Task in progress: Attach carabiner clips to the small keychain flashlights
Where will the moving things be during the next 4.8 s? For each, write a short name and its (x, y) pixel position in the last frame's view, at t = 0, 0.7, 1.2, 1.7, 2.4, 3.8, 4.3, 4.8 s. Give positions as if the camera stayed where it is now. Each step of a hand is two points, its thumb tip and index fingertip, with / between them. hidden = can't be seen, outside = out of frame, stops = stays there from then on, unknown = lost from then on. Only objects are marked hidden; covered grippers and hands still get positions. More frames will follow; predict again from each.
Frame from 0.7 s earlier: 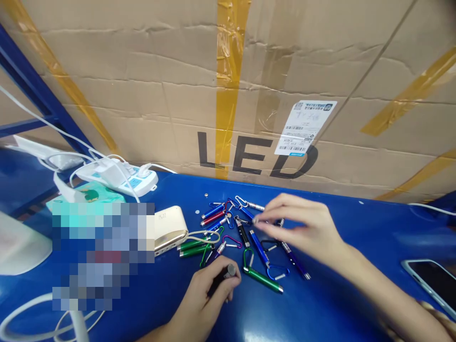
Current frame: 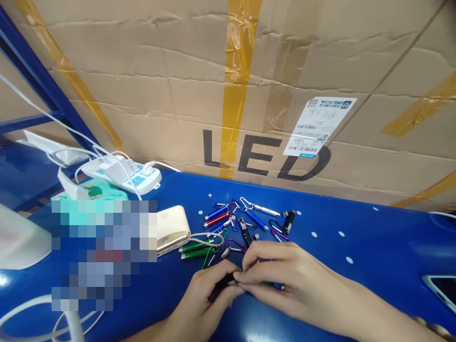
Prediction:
black keychain flashlight: (224, 282) (212, 256) (220, 267) (219, 261) (219, 259) (219, 256) (216, 259) (224, 284)
small silver button battery: (209, 195) (209, 195) (209, 195) (209, 195) (209, 195) (209, 195) (214, 197) (220, 200)
left hand: (244, 282)/(241, 296) (228, 251)/(227, 264) (234, 264)/(232, 277) (232, 260)/(230, 272) (231, 258)/(230, 269) (230, 253)/(233, 257) (229, 255)/(225, 265) (237, 282)/(232, 291)
right hand: (247, 285)/(234, 289) (237, 234)/(233, 208) (236, 228)/(235, 219) (236, 235)/(235, 223) (236, 234)/(225, 223) (231, 265)/(227, 258) (205, 199)/(205, 194) (214, 201)/(214, 196)

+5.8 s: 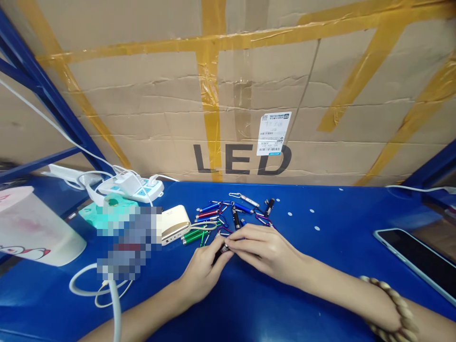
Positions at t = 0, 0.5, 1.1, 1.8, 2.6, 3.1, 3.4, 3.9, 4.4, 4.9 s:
black keychain flashlight: (221, 251) (226, 245) (243, 239) (239, 239) (248, 250) (248, 253) (245, 251) (237, 240) (244, 240) (244, 245)
left hand: (230, 250)/(230, 255) (230, 246)/(235, 250) (247, 240)/(251, 246) (243, 239)/(246, 242) (249, 250)/(252, 250) (248, 252)/(254, 248) (249, 253)/(254, 245) (241, 241)/(246, 237) (246, 241)/(250, 239) (241, 243)/(251, 239)
right hand: (235, 250)/(226, 248) (261, 200)/(256, 198) (266, 200)/(266, 202) (248, 219)/(248, 218) (256, 244)/(261, 257) (244, 246)/(266, 267) (244, 247)/(262, 269) (255, 220)/(250, 219) (251, 235)/(252, 241) (244, 244)/(261, 260)

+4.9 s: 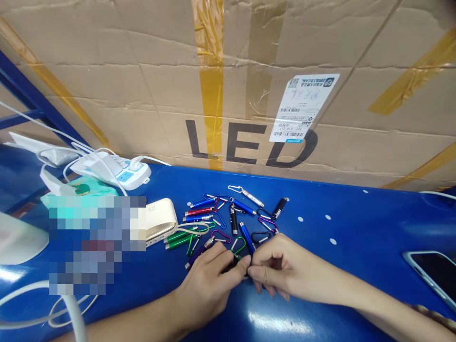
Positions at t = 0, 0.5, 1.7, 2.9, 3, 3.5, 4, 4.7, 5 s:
black keychain flashlight: (241, 270) (237, 255) (243, 271) (234, 252) (227, 247) (247, 312) (250, 314) (245, 290) (249, 289)
left hand: (237, 268)/(252, 261) (235, 256)/(247, 251) (247, 275)/(246, 286) (236, 252)/(241, 257) (231, 248)/(237, 252) (258, 329)/(253, 316) (259, 328)/(253, 314) (258, 303)/(253, 292) (262, 307)/(251, 289)
right hand: (242, 276)/(263, 297) (239, 250)/(248, 263) (265, 268)/(255, 265) (253, 246)/(255, 246) (255, 249)/(251, 246) (250, 250)/(246, 251) (265, 264)/(262, 261) (268, 308)/(271, 286) (270, 285)/(267, 276)

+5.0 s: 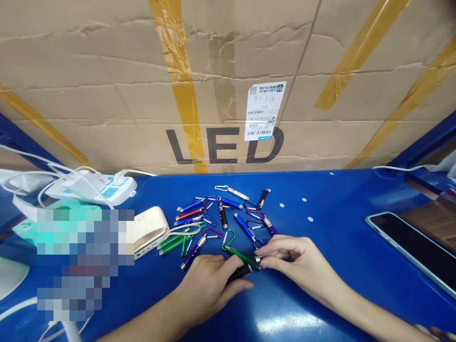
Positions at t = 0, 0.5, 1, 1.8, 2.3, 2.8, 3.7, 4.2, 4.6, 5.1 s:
black keychain flashlight: (241, 272) (244, 269) (245, 273) (250, 287) (251, 287) (252, 285) (249, 284) (246, 290) (249, 291) (247, 287)
left hand: (252, 282)/(243, 273) (252, 277)/(245, 274) (253, 283)/(245, 278) (252, 290)/(246, 283) (250, 288)/(248, 279) (251, 286)/(255, 273) (253, 287)/(260, 295) (255, 298)/(254, 302) (250, 294)/(249, 300) (251, 290)/(248, 294)
right hand: (258, 263)/(255, 257) (257, 267)/(256, 270) (257, 267)/(257, 275) (258, 285)/(264, 308) (247, 292)/(261, 320) (248, 285)/(259, 313) (280, 305)/(256, 295) (274, 292)/(262, 291) (262, 291)/(269, 296) (254, 287)/(262, 306)

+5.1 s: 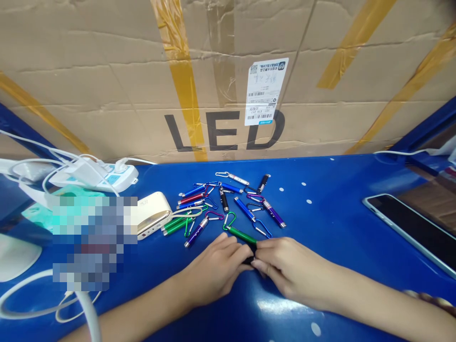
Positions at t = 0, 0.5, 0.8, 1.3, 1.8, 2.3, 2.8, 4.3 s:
black keychain flashlight: (247, 260) (246, 255) (247, 253) (244, 248) (228, 244) (228, 244) (231, 248) (233, 254)
black carabiner clip with end cap: (255, 208) (255, 208) (255, 208) (255, 208) (261, 211) (246, 242) (246, 250) (244, 240)
left hand: (251, 262)/(248, 267) (252, 259)/(253, 259) (252, 257)/(252, 255) (244, 249)/(249, 252) (238, 246)/(234, 248) (237, 242)/(236, 246) (238, 247)/(239, 253) (240, 251)/(235, 262)
right hand: (253, 260)/(262, 277) (253, 254)/(262, 275) (261, 239)/(268, 253) (267, 217)/(262, 212) (269, 220)/(266, 217) (256, 250)/(246, 238) (250, 255)/(240, 239) (250, 246)/(240, 242)

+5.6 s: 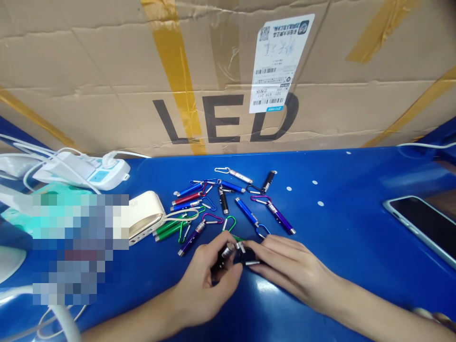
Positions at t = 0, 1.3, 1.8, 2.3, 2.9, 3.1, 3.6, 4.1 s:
black keychain flashlight: (223, 257) (224, 248) (222, 244) (223, 245) (223, 245) (226, 250) (227, 251) (223, 249)
black carabiner clip with end cap: (248, 256) (245, 244) (244, 245) (240, 248) (242, 245) (244, 249) (244, 253) (244, 253)
left hand: (243, 258)/(232, 267) (242, 243)/(243, 244) (239, 237)/(236, 252) (240, 239)/(234, 255) (240, 238)/(230, 257) (242, 244)/(230, 260) (242, 245)/(230, 261) (240, 240)/(229, 260)
right hand: (256, 267)/(241, 248) (253, 251)/(235, 237) (254, 249)/(236, 237) (247, 259)/(234, 241) (251, 254)/(238, 238) (249, 257)/(240, 246) (248, 260)/(240, 252) (251, 263)/(240, 248)

